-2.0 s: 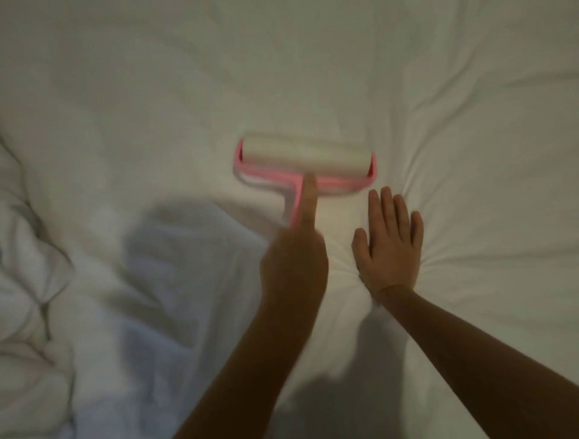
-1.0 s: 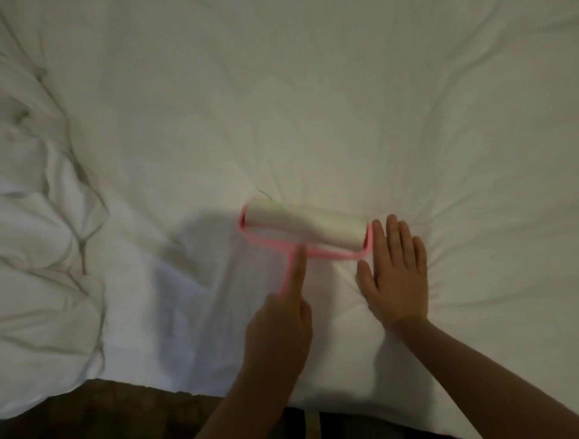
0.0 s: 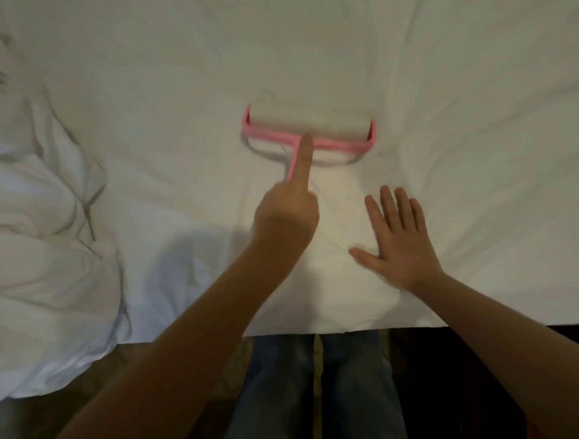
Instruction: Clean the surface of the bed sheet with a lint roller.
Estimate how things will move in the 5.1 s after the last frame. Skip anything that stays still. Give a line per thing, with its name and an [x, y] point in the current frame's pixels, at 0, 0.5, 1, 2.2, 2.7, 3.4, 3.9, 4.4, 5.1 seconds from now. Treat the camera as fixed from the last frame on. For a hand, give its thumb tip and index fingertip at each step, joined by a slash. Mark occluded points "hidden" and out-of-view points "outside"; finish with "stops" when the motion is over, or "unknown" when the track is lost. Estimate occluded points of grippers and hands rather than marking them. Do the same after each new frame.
pink lint roller: [308, 132] [317, 151] [285, 230] [293, 281] [262, 287] [218, 286] [426, 277] [456, 276] outside
left hand: [297, 184]/[301, 124] [289, 206]/[303, 149] [244, 284]/[273, 237] [275, 306]/[280, 263] [234, 307]/[247, 274] [189, 303]/[207, 270] [378, 291]/[416, 270] [419, 294]/[442, 268] [569, 284]/[563, 261]
right hand: [349, 238]/[371, 195] [342, 287]/[372, 221] [341, 300]/[372, 237] [351, 319]/[405, 260] [350, 329]/[406, 260] [349, 326]/[404, 259] [496, 298]/[514, 233] [572, 289]/[569, 217] [571, 297]/[568, 225]

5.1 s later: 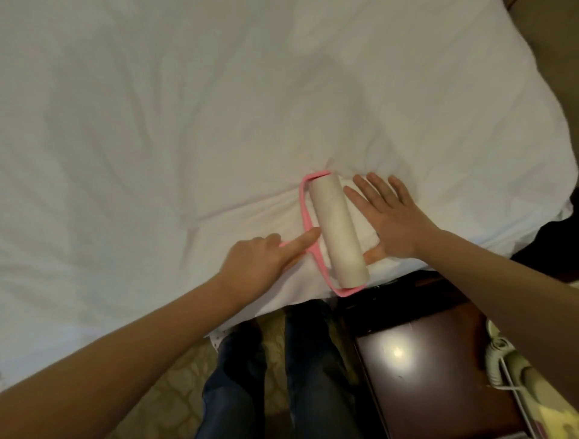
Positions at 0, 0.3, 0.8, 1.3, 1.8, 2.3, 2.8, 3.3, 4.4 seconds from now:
pink lint roller: [329, 234] [233, 259] [287, 242] [373, 215] [388, 196] [219, 189] [182, 195] [205, 166] [227, 39]
left hand: [302, 250]/[309, 229] [201, 280]/[222, 238] [265, 257]/[272, 234] [352, 232]/[356, 205] [363, 208]/[364, 191] [197, 205]/[203, 186] [157, 199]/[173, 193] [181, 168]/[199, 159] [213, 54]/[218, 31]
right hand: [346, 257]/[346, 192] [384, 250]/[376, 176] [419, 246]/[421, 161] [415, 248]/[408, 171] [429, 231]/[452, 137] [334, 191]/[341, 101] [328, 197]/[345, 104] [320, 167]/[345, 107] [282, 124]/[291, 27]

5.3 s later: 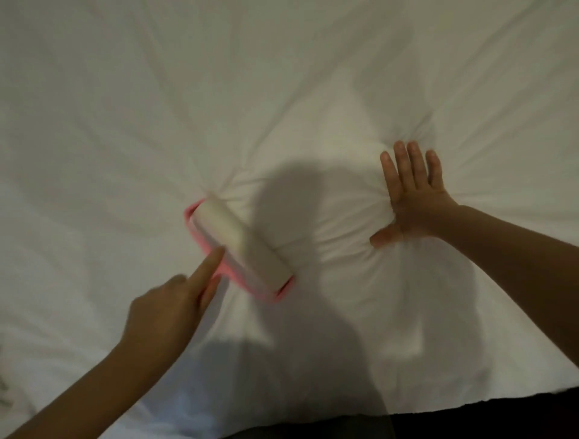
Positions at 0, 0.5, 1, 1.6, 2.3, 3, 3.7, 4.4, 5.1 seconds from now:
pink lint roller: [237, 250] [243, 257] [240, 260] [261, 88] [258, 78] [219, 44] [212, 87] [221, 39] outside
left hand: [222, 278]/[224, 249] [227, 280]/[226, 250] [223, 282]/[207, 237] [258, 118]/[238, 84] [261, 109]/[241, 73] [223, 88]/[211, 57] [226, 152]/[202, 92] [224, 86]/[189, 16] [235, 13]/outside
right hand: [371, 236]/[382, 154] [363, 219]/[378, 151] [361, 226]/[380, 141] [345, 80]/[357, 37] [347, 78]/[358, 39] outside [323, 2]/outside [322, 6]/outside [326, 16]/outside

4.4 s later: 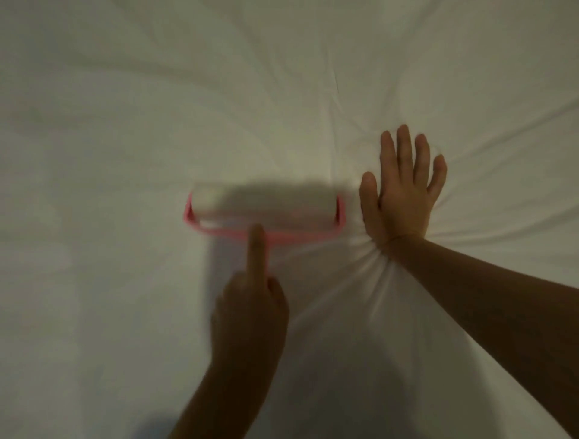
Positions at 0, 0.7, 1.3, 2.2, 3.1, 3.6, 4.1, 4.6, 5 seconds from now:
pink lint roller: [264, 217] [278, 130] [289, 101] [313, 41] outside outside [331, 32] [347, 29] [441, 121]
left hand: [262, 261]/[232, 201] [280, 184]/[267, 127] [287, 172]/[275, 115] [304, 95]/[308, 27] [320, 75]/[327, 15] [326, 40]/outside [314, 75]/[333, 3] [322, 70]/[338, 9] [384, 177]/[412, 131]
right hand: [369, 169]/[390, 129] [371, 174]/[391, 132] [373, 174]/[389, 132] [401, 99]/[413, 54] [403, 92]/[417, 48] [394, 92]/[416, 52] [391, 105]/[411, 59] [404, 87]/[424, 48] [543, 106]/[574, 68]

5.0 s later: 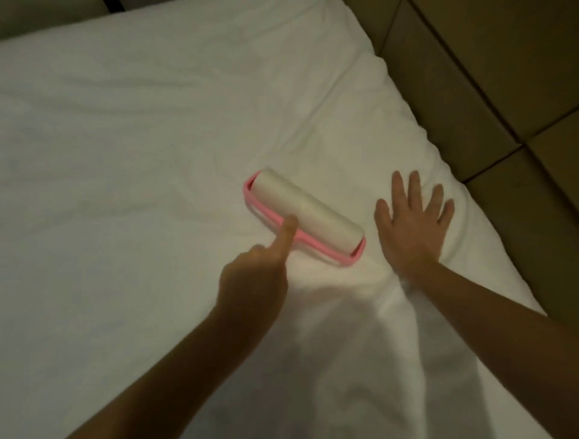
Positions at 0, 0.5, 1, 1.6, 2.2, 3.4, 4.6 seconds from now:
pink lint roller: [304, 220] [351, 147] [316, 204] [334, 234] [404, 303] [518, 432] outside
left hand: [266, 269]/[284, 229] [332, 165]/[333, 137] [290, 231]/[302, 188] [330, 257]/[332, 219] [386, 327]/[390, 286] outside/[510, 397] outside
right hand: [382, 201]/[398, 172] [381, 205]/[396, 181] [390, 202]/[403, 175] [424, 353]/[430, 298] [460, 433]/[482, 386] outside outside

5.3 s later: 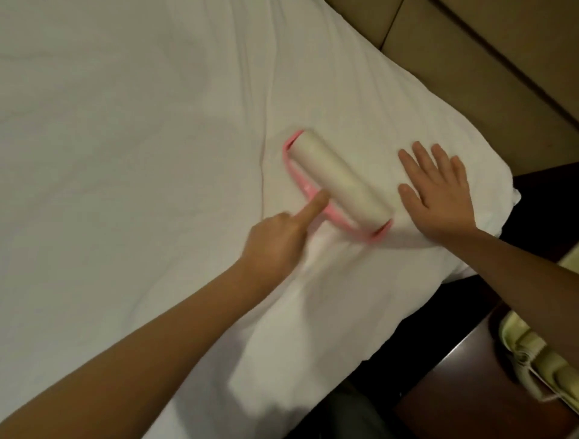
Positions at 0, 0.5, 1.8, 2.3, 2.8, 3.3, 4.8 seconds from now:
pink lint roller: [336, 187] [238, 234] [37, 226] [59, 344] outside outside outside
left hand: [298, 222]/[327, 174] [193, 272]/[216, 232] [46, 268]/[4, 233] [85, 390]/[68, 384] outside/[1, 286] outside outside
right hand: [402, 182]/[401, 149] [335, 157]/[334, 125] [140, 278]/[143, 188] [122, 299]/[91, 221] [115, 288]/[91, 196] [108, 298]/[84, 198] outside

